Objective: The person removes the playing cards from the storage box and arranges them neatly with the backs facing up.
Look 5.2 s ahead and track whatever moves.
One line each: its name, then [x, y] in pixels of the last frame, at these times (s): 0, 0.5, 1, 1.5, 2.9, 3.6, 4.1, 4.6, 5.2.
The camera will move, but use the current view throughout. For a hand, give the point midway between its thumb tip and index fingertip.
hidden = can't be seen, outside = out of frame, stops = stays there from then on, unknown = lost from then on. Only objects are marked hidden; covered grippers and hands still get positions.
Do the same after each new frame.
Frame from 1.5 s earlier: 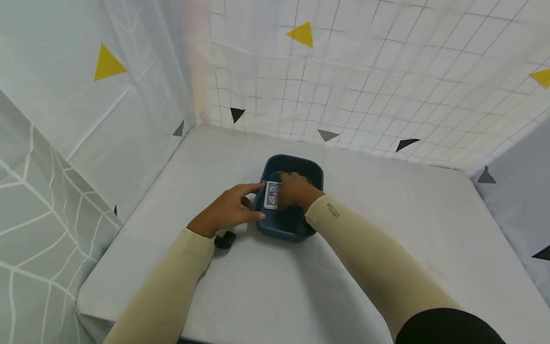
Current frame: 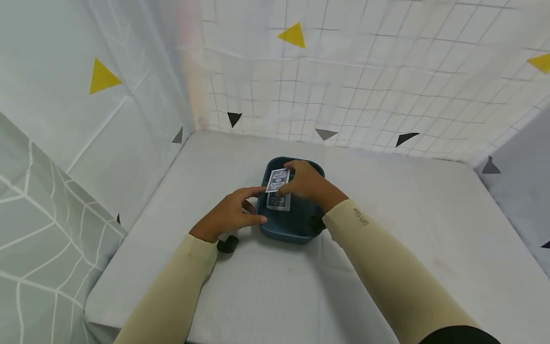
blue-backed playing card: [278, 181] [316, 167] [351, 184] [343, 194] [350, 196] stops
right hand: [287, 178] [327, 167] [359, 186] [349, 195] [330, 174] [292, 179] [283, 188] [282, 192] [285, 194]

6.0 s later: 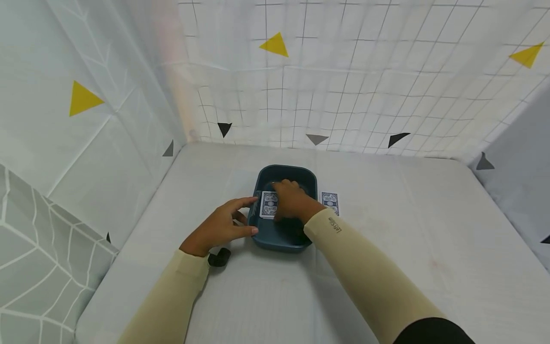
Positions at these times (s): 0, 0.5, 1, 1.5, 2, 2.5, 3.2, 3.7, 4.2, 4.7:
blue-backed playing card: [270, 204] [268, 196] [281, 185] [318, 190] [354, 202] [358, 206] stops
right hand: [278, 203] [276, 198] [288, 186] [324, 191] [360, 203] [363, 208] [363, 208] [363, 201] [345, 186] [323, 177]

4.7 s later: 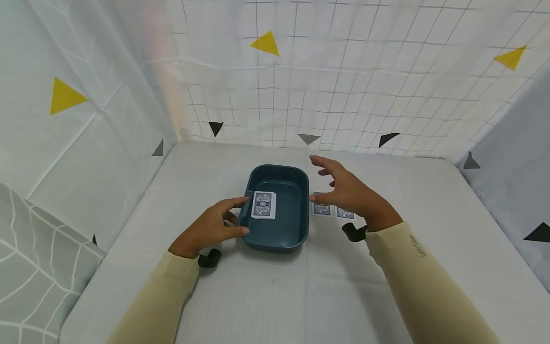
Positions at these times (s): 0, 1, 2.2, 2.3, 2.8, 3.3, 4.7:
blue-backed playing card: [263, 204] [263, 204] [263, 204] [264, 205] [261, 205] [259, 202] [300, 181]
right hand: [314, 177] [270, 180] [268, 200] [268, 200] [266, 203] [264, 202] [304, 181]

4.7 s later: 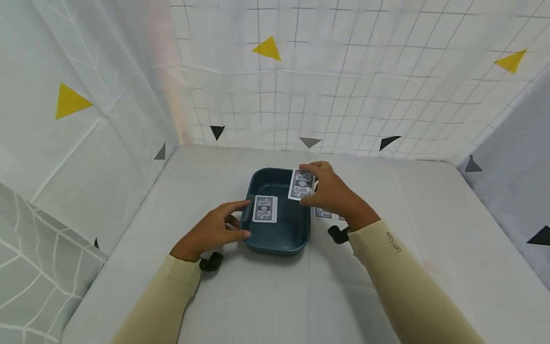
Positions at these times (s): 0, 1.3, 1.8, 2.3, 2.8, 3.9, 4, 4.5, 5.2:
blue-backed playing card: [302, 184] [374, 206] [374, 211] stops
right hand: [305, 184] [377, 205] [377, 209] [377, 205] [362, 182] [295, 177] [291, 176] [275, 176] [267, 192]

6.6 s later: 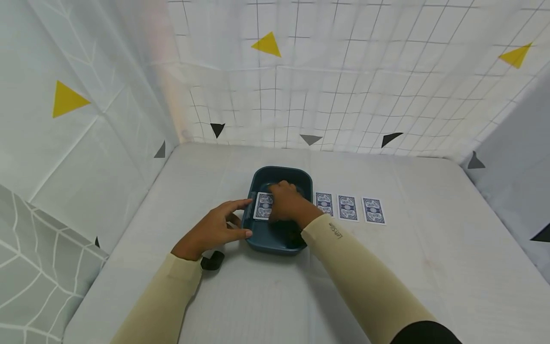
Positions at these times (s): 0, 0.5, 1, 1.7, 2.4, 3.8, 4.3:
blue-backed playing card: [266, 205] [264, 201] [263, 191] [285, 175] [342, 182] [400, 207] [401, 213]
right hand: [274, 205] [272, 202] [272, 192] [296, 177] [351, 186] [410, 207] [412, 213]

